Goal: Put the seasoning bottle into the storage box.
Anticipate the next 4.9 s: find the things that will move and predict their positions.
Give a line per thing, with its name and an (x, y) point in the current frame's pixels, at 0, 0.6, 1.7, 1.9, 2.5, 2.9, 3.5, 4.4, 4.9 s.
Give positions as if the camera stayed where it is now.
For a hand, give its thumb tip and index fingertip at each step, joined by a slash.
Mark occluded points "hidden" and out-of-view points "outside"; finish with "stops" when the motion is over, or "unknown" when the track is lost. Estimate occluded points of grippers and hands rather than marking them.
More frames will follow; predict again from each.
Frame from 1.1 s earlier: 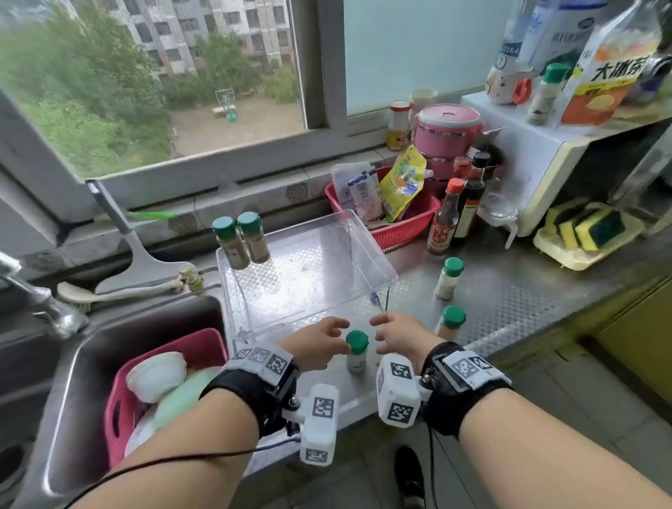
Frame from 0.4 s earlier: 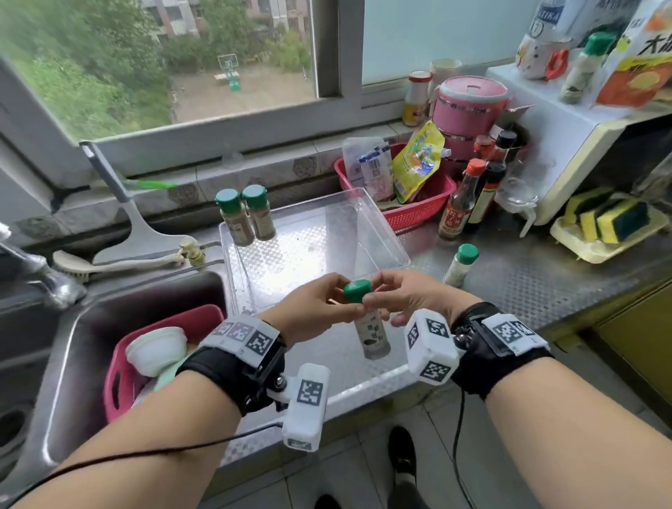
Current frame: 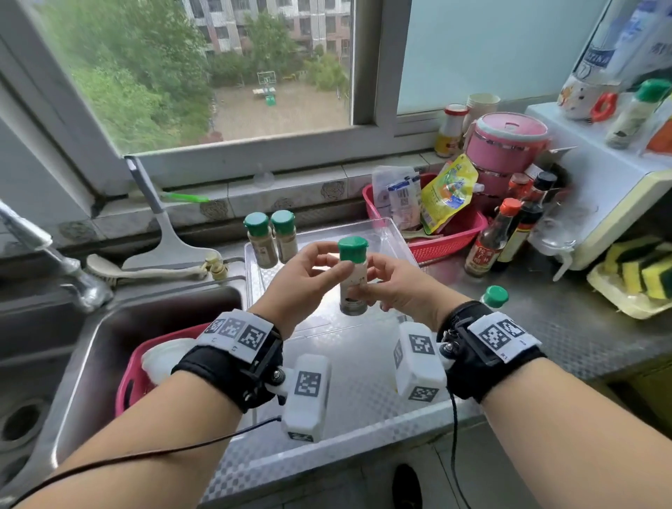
green-capped seasoning bottle with leaf-print label: (353, 276) (317, 228) (313, 233) stops
green-capped bottle of orange-brown seasoning: (482, 368) (482, 368) (482, 368) (482, 368) (482, 368) (483, 346) (469, 282) (385, 251) (354, 227)
green-capped bottle of white seasoning: (491, 302) (491, 302) (491, 302) (491, 302) (491, 302) (491, 302) (492, 292) (418, 249) (381, 221)
left hand: (351, 263)/(346, 248) (290, 267)/(288, 259) (370, 271)/(375, 264) (438, 294)/(445, 290) (492, 378)/(481, 336) (498, 352)/(485, 336) (493, 262)/(476, 273) (391, 215)/(401, 225) (369, 201)/(356, 200)
right hand: (345, 291)/(348, 276) (310, 242)/(314, 224) (401, 238)/(404, 231) (453, 283)/(455, 278) (515, 339)/(507, 339) (508, 326)/(507, 319) (485, 287)/(490, 279) (403, 209)/(386, 219) (369, 195)/(361, 195)

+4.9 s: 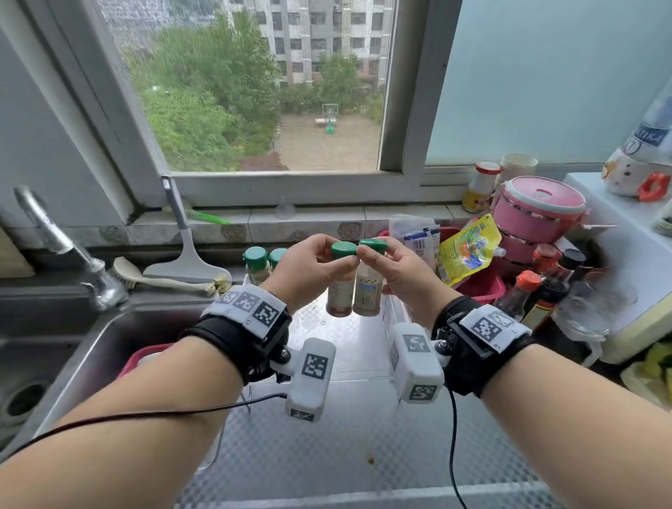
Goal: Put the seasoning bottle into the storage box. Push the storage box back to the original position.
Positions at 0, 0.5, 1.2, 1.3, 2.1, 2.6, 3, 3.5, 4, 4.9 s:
green-capped bottle of orange-brown seasoning: (341, 279) (340, 265) (329, 271) stops
green-capped bottle of white seasoning: (369, 278) (365, 269) (356, 271) (355, 271) (350, 269) (344, 270) stops
clear plastic storage box with legs: (320, 331) (320, 331) (320, 331) (320, 331) (320, 331) (311, 325) (320, 323) (318, 314) (320, 283) (319, 265)
left hand: (359, 256)/(349, 252) (350, 261)/(348, 244) (336, 266)/(334, 250) (336, 266)/(333, 251) (340, 257)/(330, 232) (223, 254)/(223, 255) (240, 316)/(242, 329) (246, 307)/(252, 315) (256, 280)/(257, 288) (258, 260)/(248, 262)
right hand: (360, 250)/(356, 247) (350, 260)/(357, 248) (347, 267)/(351, 251) (346, 267)/(348, 251) (343, 271)/(352, 239) (382, 259)/(394, 271) (388, 286)/(399, 312) (400, 284)/(405, 306) (389, 247)/(394, 275) (398, 237)/(390, 256)

